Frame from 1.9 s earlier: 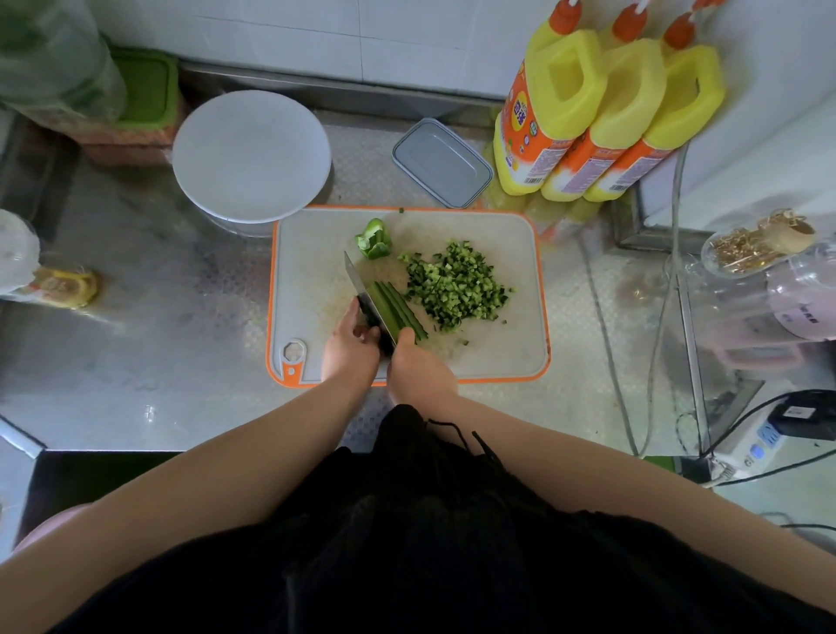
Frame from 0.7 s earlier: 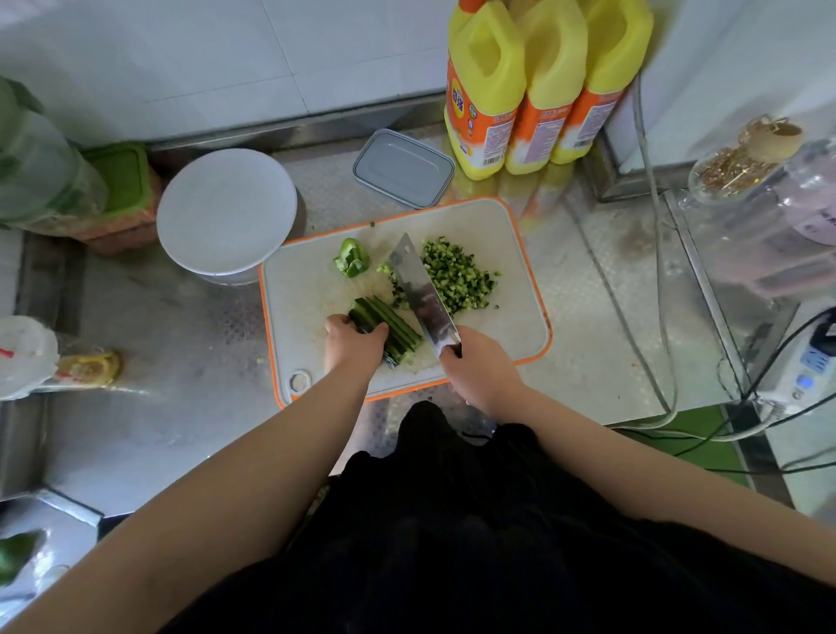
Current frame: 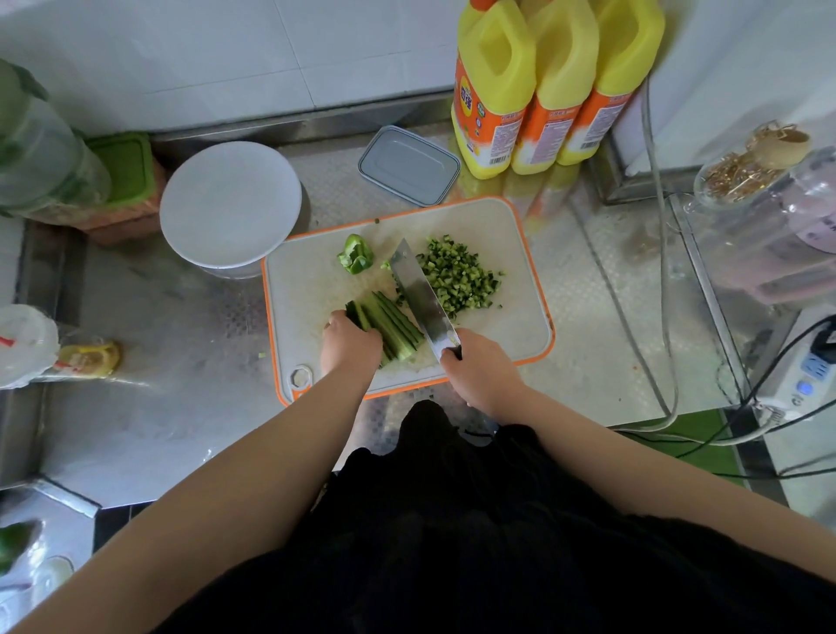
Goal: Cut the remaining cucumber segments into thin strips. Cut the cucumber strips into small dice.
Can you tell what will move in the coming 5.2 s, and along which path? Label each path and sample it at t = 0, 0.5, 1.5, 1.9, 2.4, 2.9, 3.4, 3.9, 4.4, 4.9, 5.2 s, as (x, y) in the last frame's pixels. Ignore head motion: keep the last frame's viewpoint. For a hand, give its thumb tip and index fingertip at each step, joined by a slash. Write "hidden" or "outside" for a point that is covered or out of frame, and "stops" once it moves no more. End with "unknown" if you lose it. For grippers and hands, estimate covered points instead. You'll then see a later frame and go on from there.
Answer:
steel kitchen cleaver: (428, 306) (387, 315) (343, 330) (415, 257) (433, 276) (425, 282) (390, 321) (381, 333) (369, 333) (365, 332) (367, 327)
bundle of sliced cucumber: (393, 324) (393, 324) (393, 324) (395, 337) (395, 343) (321, 281) (307, 299) stops
dark green cucumber segment: (366, 328) (337, 351) (324, 360) (333, 361) (333, 361) (333, 361) (325, 353) (349, 348) (347, 345) stops
left hand: (365, 332)/(352, 318) (336, 380)/(341, 348) (322, 370)/(332, 352) (390, 349)/(395, 304) (373, 350)/(383, 324) (308, 287)/(313, 275) (344, 369)/(331, 330) (353, 350)/(354, 342) (368, 351)/(367, 351) stops
right hand: (450, 349)/(455, 362) (417, 346)/(431, 356) (375, 350)/(386, 355) (430, 299)/(438, 309) (451, 318)/(462, 330) (447, 322)/(459, 337) (419, 341)/(428, 347) (416, 348)/(432, 359) (409, 348)/(425, 359) (417, 349)/(419, 358) (398, 352)/(419, 361)

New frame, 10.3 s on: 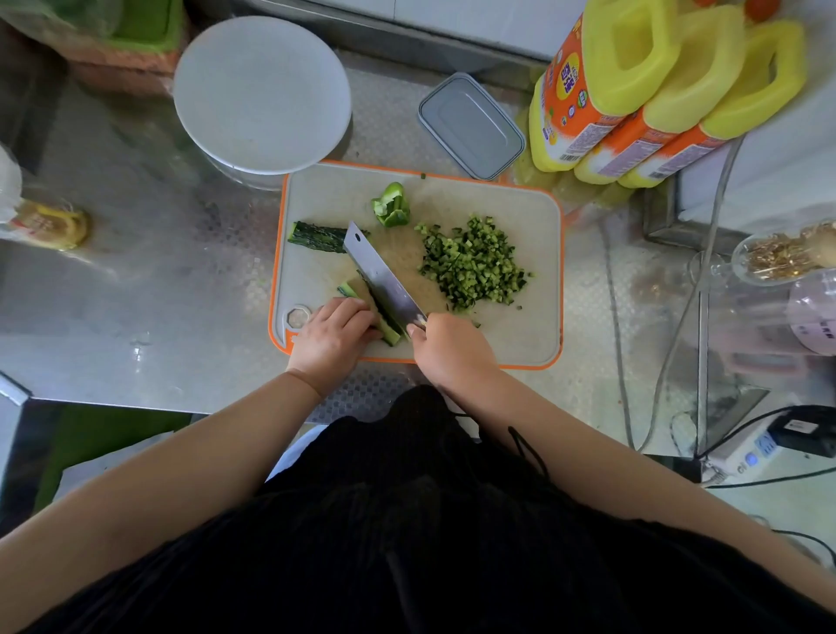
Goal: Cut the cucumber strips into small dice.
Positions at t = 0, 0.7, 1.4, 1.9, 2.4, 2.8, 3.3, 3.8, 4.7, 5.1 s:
steel kitchen cleaver: (389, 284) (376, 294) (374, 300) (370, 295) (377, 303) (373, 302) (370, 302) (371, 294) (382, 329) (385, 335)
dark green cucumber segment: (374, 312) (370, 315) (370, 314) (371, 314) (370, 315) (370, 315) (372, 312) (376, 308) (392, 314) (399, 314)
left hand: (374, 323)/(368, 319) (372, 316)/(370, 317) (364, 324)/(369, 319) (363, 320)/(368, 319) (365, 321)/(365, 319) (363, 318)/(364, 317) (362, 316)/(363, 316) (368, 319)/(367, 320) (381, 298)/(373, 305) (396, 302)/(366, 317)
right hand: (414, 321)/(427, 335) (404, 334)/(417, 343) (405, 336)/(418, 345) (403, 335)/(414, 343) (408, 336)/(424, 349) (406, 337)/(420, 347) (408, 343)/(414, 346) (398, 328)/(413, 333) (406, 347)/(417, 335) (406, 349)/(418, 322)

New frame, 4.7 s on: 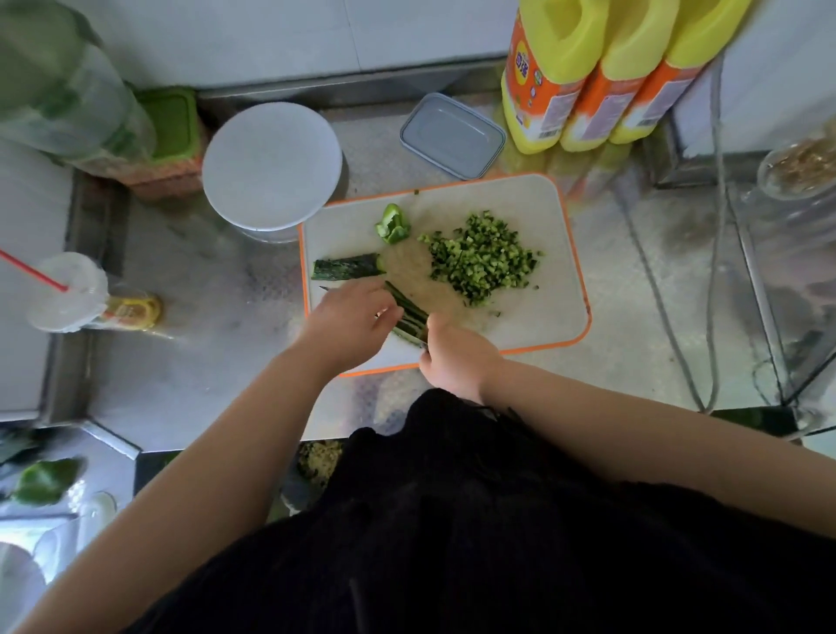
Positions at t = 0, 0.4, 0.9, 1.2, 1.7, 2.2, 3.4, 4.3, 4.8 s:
steel kitchen cleaver: (402, 335) (407, 340) (403, 337) (417, 316) (467, 277) (473, 278) (443, 303) (438, 311) (447, 300)
dark green cucumber segment: (402, 316) (410, 316) (412, 320) (406, 316) (414, 322) (419, 307) (420, 303) (421, 307) (417, 310)
left hand: (393, 306)/(389, 314) (410, 307)/(387, 328) (420, 297)/(398, 330) (405, 239)/(406, 235) (412, 339)/(418, 306) (428, 312)/(409, 292) (421, 322)/(416, 320) stops
right hand: (427, 347)/(437, 334) (428, 348)/(436, 322) (428, 352)/(435, 330) (449, 337)/(459, 332) (496, 319)/(507, 313) (500, 317)/(511, 313) (480, 325)/(494, 336) (477, 332)/(489, 344) (479, 325)/(499, 341)

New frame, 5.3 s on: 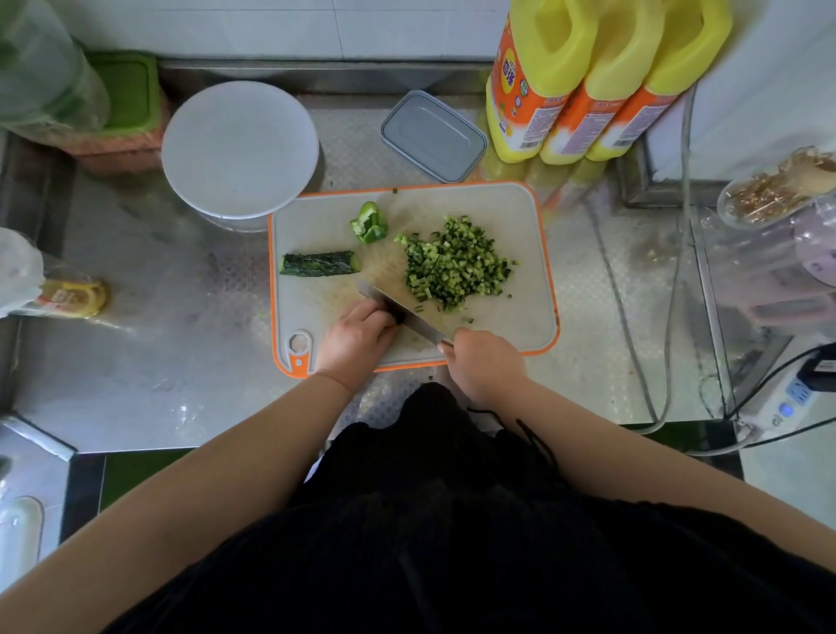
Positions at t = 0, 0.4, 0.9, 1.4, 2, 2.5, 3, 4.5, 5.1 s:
steel kitchen cleaver: (411, 319) (417, 311) (408, 319) (399, 322) (418, 306) (392, 331) (406, 312) (371, 324) (369, 322)
dark green cucumber segment: (392, 312) (393, 321) (392, 320) (387, 328) (390, 335) (385, 336) (386, 341) (376, 340) (371, 345)
left hand: (393, 321)/(389, 322) (391, 327)/(387, 328) (389, 327)/(386, 328) (385, 333)/(381, 335) (383, 333)/(380, 334) (381, 337)/(379, 336) (380, 338)/(375, 339) (376, 349)/(371, 348) (370, 353)/(364, 354)
right hand: (444, 340)/(460, 354) (448, 339)/(467, 354) (438, 342)/(455, 354) (434, 343)/(450, 354) (440, 337)/(458, 354) (428, 355)/(440, 363) (435, 338)/(453, 350) (404, 348)/(419, 360) (401, 343)/(420, 357)

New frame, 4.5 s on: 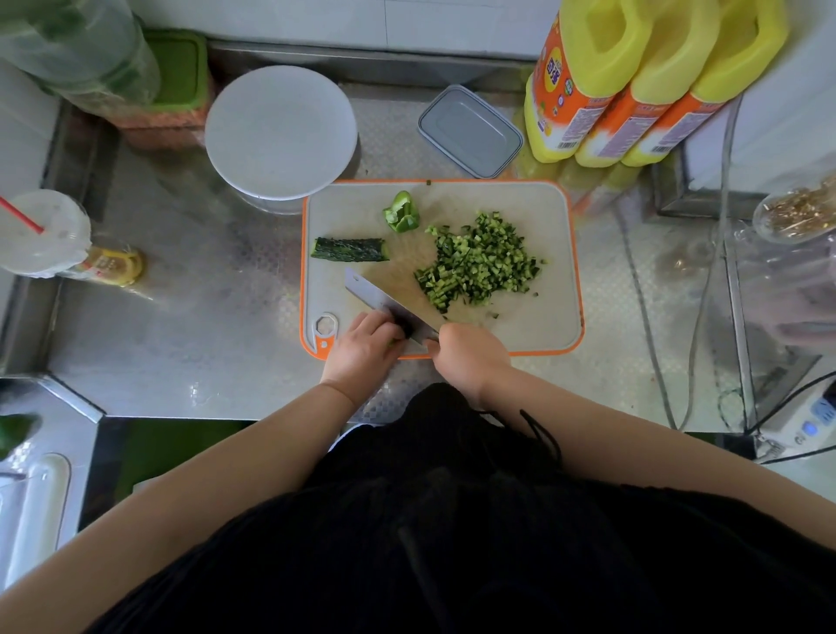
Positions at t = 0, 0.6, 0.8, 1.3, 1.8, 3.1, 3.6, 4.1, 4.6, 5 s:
steel kitchen cleaver: (398, 311) (397, 309) (389, 317) (419, 293) (383, 316) (375, 320) (383, 308) (370, 318) (424, 284) (415, 293)
dark green cucumber segment: (401, 328) (397, 332) (398, 337) (400, 342) (395, 343) (394, 344) (394, 349) (391, 349) (394, 342) (396, 336)
left hand: (402, 336)/(396, 336) (396, 340)/(389, 341) (397, 341)/(393, 340) (396, 340)/(390, 344) (393, 347)/(390, 345) (390, 348)/(390, 346) (388, 352)/(385, 353) (388, 351)/(386, 351) (388, 342)/(390, 344) (378, 316)/(383, 308)
right hand: (430, 338)/(443, 350) (428, 332)/(445, 347) (427, 342)/(437, 354) (441, 319)/(464, 335) (414, 341)/(433, 351) (410, 343)/(426, 352) (413, 333)/(433, 341) (402, 343)/(422, 348) (447, 315)/(467, 329) (447, 318)/(463, 329)

